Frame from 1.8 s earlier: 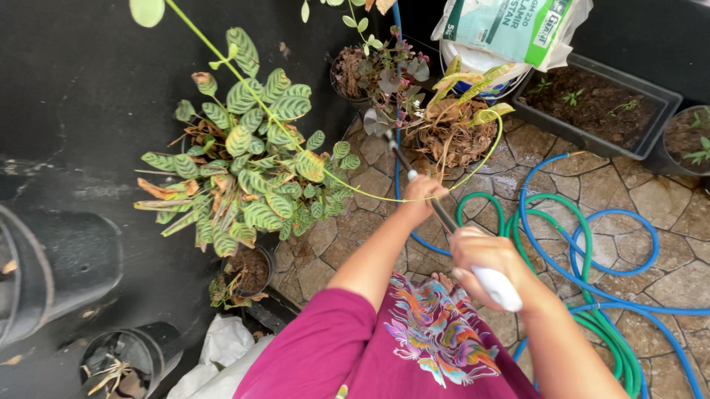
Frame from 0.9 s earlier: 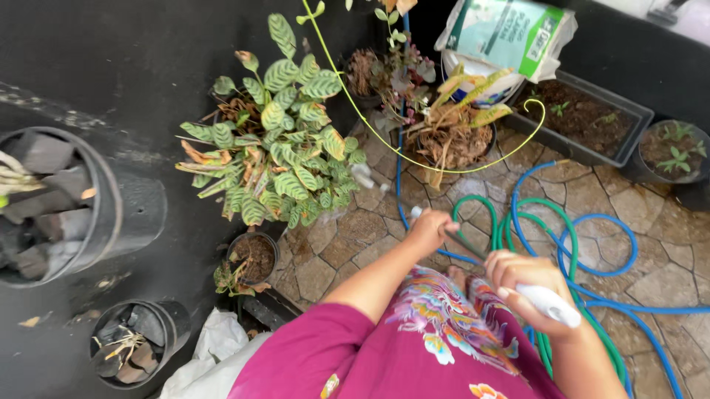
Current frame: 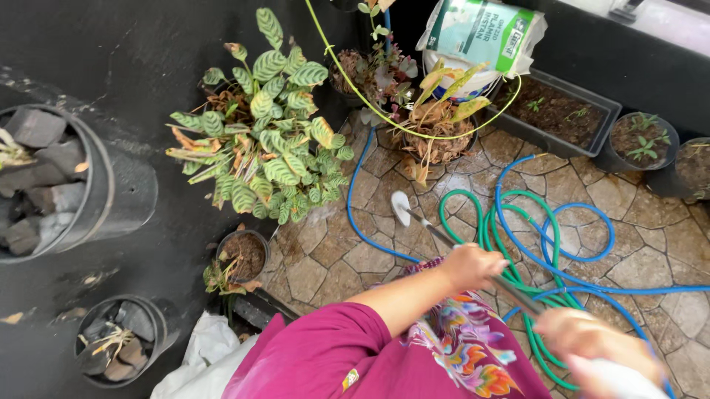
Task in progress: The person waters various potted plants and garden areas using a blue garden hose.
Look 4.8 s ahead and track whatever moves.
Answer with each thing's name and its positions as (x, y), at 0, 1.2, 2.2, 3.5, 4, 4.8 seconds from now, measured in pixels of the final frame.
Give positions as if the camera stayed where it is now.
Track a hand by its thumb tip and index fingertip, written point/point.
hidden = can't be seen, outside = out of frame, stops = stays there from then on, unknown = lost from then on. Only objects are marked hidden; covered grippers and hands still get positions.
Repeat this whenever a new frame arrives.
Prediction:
long-handled scrub brush: (494, 277) (524, 274) (587, 382) outside (556, 306) (561, 271)
left hand: (500, 276)/(503, 267) (499, 269)/(490, 261) (559, 371)/(566, 362) (626, 398)/outside (536, 287)/(545, 280) (545, 263)/(544, 260)
right hand: (562, 362)/(566, 368) (606, 349)/(602, 338) outside outside (616, 391)/(612, 379) (606, 332)/(609, 344)

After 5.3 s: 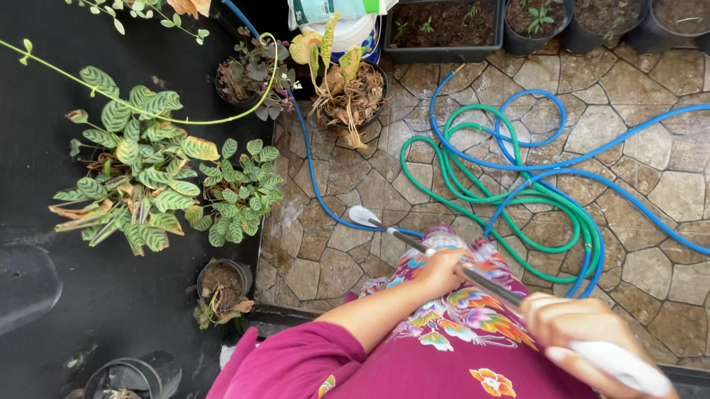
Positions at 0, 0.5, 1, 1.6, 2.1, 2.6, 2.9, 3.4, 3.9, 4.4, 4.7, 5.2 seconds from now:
long-handled scrub brush: (468, 274) (602, 330) (485, 284) outside outside outside outside outside outside outside outside outside
left hand: (469, 272)/(475, 256) (605, 339)/(610, 333) (479, 277)/(489, 270) outside outside outside outside outside outside outside outside outside
right hand: (554, 357)/(575, 359) outside (604, 391)/outside outside outside outside outside outside outside outside outside outside

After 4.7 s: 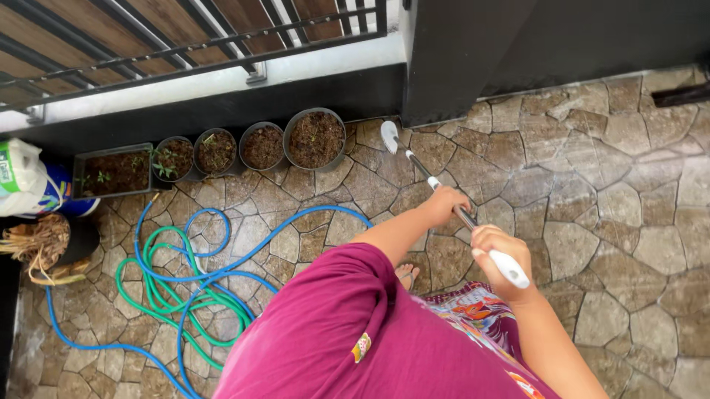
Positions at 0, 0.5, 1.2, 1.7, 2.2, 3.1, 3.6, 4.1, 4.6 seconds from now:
long-handled scrub brush: (439, 190) (496, 145) (404, 86) outside outside (383, 83) (383, 83) hidden hidden
left hand: (465, 216)/(471, 211) (513, 144)/(517, 136) (432, 56)/(429, 56) outside (386, 6)/outside (384, 222)/(379, 220) (302, 259)/(299, 255) (218, 278)/(217, 274) (157, 307)/(155, 304)
right hand: (478, 255)/(486, 260) (588, 142)/(603, 143) (562, 58)/(547, 28) (518, 53)/(505, 48) (516, 47)/(505, 47) (423, 172)/(416, 178) (327, 227)/(323, 233) (216, 247)/(219, 253) (152, 293)/(158, 298)

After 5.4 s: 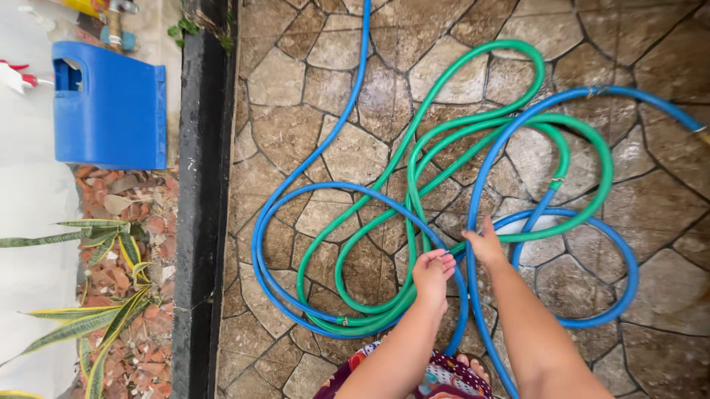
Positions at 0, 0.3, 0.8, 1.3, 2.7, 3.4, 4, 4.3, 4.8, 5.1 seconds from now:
blue and green garden hose: (470, 227) (466, 252) (324, 329) outside outside outside outside outside outside hidden
left hand: (437, 258)/(442, 253) (429, 242)/(435, 240) (290, 231)/(331, 254) unknown
right hand: (461, 230)/(486, 213) (455, 260)/(461, 233) outside (463, 74)/(424, 103) (110, 159)/(103, 199) (129, 182)/(126, 216) outside outside unknown

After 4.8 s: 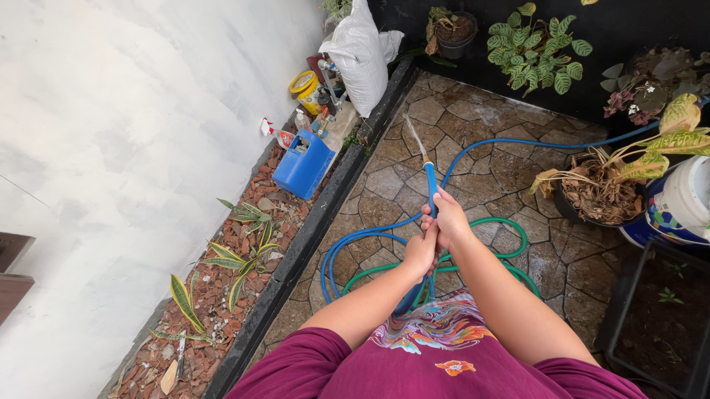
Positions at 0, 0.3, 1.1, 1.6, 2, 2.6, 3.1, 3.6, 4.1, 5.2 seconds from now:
blue and green garden hose: (433, 205) (440, 196) (465, 190) (467, 190) (442, 188) (439, 192) (438, 178) stops
left hand: (433, 220)/(436, 251) (441, 212)/(442, 242) (461, 204)/(459, 233) (465, 207)/(464, 236) (442, 204)/(444, 233) (438, 207)/(439, 236) (435, 194)/(439, 223) stops
right hand: (435, 196)/(433, 182) (443, 187)/(442, 174) (469, 178)/(470, 164) (472, 181)/(472, 166) (446, 179)/(446, 164) (442, 183)/(444, 168) (441, 169)/(444, 154) (444, 171)/(447, 156) (444, 177)/(447, 164) (445, 171)/(446, 158)

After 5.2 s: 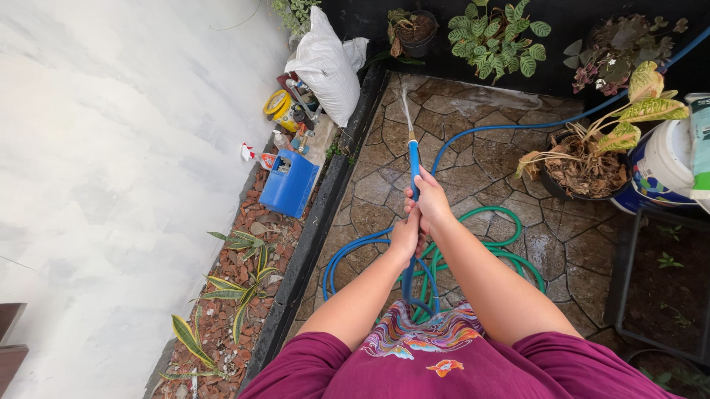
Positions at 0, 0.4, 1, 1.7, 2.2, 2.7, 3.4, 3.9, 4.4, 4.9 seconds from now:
blue and green garden hose: (415, 188) (411, 183) (382, 180) (383, 157) (382, 156) (380, 151) (382, 135) (354, 106) (377, 109) (420, 112)
left hand: (414, 204)/(421, 232) (412, 194)/(421, 221) (373, 189)/(377, 216) (372, 169)/(372, 197) (369, 165)/(369, 192) (372, 163)/(373, 189) (372, 147)/(369, 174) (347, 112)/(340, 137) (367, 110)/(356, 134) (407, 115)/(390, 139)
right hand: (417, 178)/(418, 164) (412, 170)/(413, 156) (401, 131)/(398, 141) (379, 129)/(394, 133) (388, 122)/(381, 129) (389, 113)/(383, 116) (396, 110)/(394, 108) (367, 88)/(367, 86) (397, 94)/(398, 91) (442, 101)/(446, 101)

